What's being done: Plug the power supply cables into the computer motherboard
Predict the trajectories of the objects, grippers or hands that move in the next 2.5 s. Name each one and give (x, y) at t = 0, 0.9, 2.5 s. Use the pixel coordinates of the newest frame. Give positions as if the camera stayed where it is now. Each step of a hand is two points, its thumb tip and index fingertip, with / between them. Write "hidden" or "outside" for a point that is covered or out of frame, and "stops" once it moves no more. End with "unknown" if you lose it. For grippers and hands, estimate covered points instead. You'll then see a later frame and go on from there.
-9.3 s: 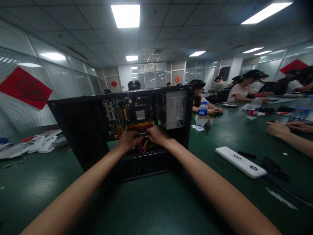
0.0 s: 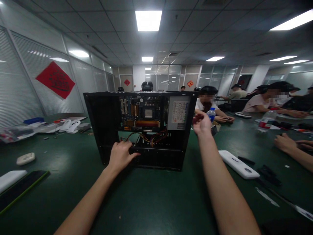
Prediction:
multicolored power supply cable bundle: (152, 139) (152, 139) (147, 135)
left hand: (139, 153)/(132, 149) (141, 156)/(133, 151) (130, 150)/(131, 145)
right hand: (201, 112)/(199, 115) (150, 150)/(154, 150) (138, 146)/(138, 148)

